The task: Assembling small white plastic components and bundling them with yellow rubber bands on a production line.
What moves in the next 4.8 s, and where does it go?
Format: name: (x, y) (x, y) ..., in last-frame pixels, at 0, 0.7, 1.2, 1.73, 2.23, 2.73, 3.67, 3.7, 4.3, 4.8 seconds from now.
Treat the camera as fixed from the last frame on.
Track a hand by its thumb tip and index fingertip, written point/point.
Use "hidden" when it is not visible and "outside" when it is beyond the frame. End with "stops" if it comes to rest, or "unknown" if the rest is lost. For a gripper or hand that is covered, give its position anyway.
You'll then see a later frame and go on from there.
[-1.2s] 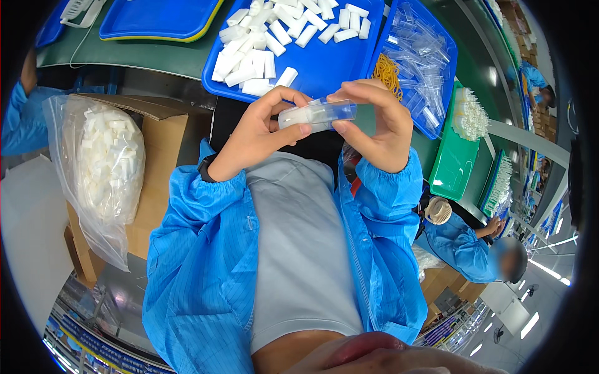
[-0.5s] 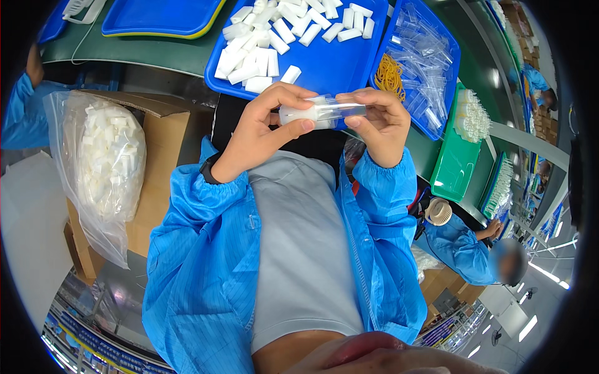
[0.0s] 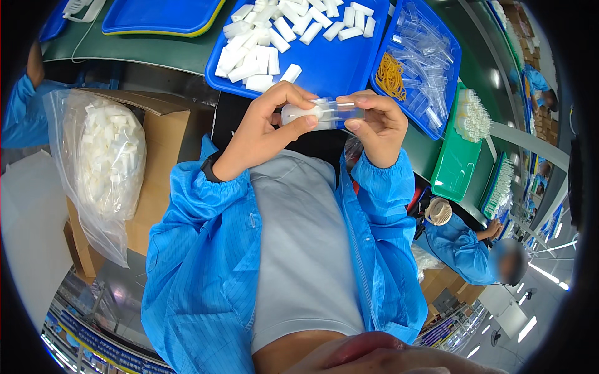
bundle of white parts in a clear holder: (307, 114) (305, 109) (299, 115) (310, 124) (302, 112) (281, 94) (302, 115) (302, 115) (275, 91) (301, 106)
clear plastic cover piece: (341, 112) (344, 109) (340, 111) (319, 113) hidden hidden hidden hidden hidden hidden
yellow rubber band: hidden hidden hidden hidden hidden hidden (298, 119) (298, 119) (308, 108) (290, 103)
left hand: (316, 121)/(312, 109) (296, 113)/(303, 87) (269, 85)/(298, 88) (285, 97)/(309, 99) (265, 95)/(285, 100) (258, 95)/(285, 75) (311, 126)/(300, 58) (310, 126)/(298, 56) (301, 108)/(296, 69) (294, 119)/(288, 48)
right hand: (345, 123)/(356, 102) (350, 120)/(358, 100) (343, 123)/(354, 103) (335, 128)/(343, 112) (363, 112)/(351, 99) (405, 70)/(407, 67) (318, 130)/(303, 90) (315, 129)/(302, 91) (365, 115)/(341, 86) (299, 124)/(296, 84)

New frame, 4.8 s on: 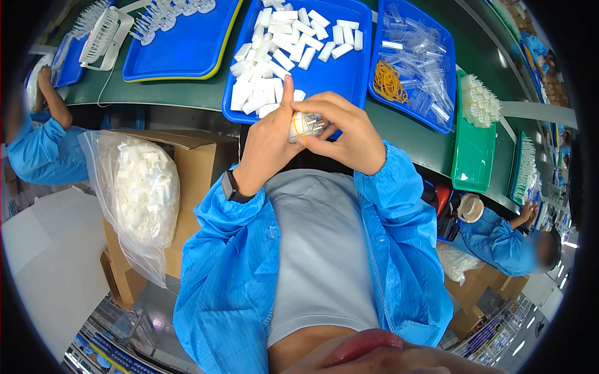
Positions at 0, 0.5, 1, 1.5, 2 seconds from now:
bundle of white parts in a clear holder: (307, 125) (312, 119) (356, 115) (495, 138) hidden
yellow rubber band: (298, 124) (299, 123) (343, 113) hidden hidden
left hand: (306, 138)/(286, 77) (325, 139)/(300, 77) (329, 141)/(300, 74) (252, 111)/(220, 71) (203, 55)/(187, 24)
right hand: (307, 142)/(297, 107) (306, 137)/(309, 95) (353, 126)/(367, 94) (495, 133)/(503, 138) (480, 132)/(493, 131)

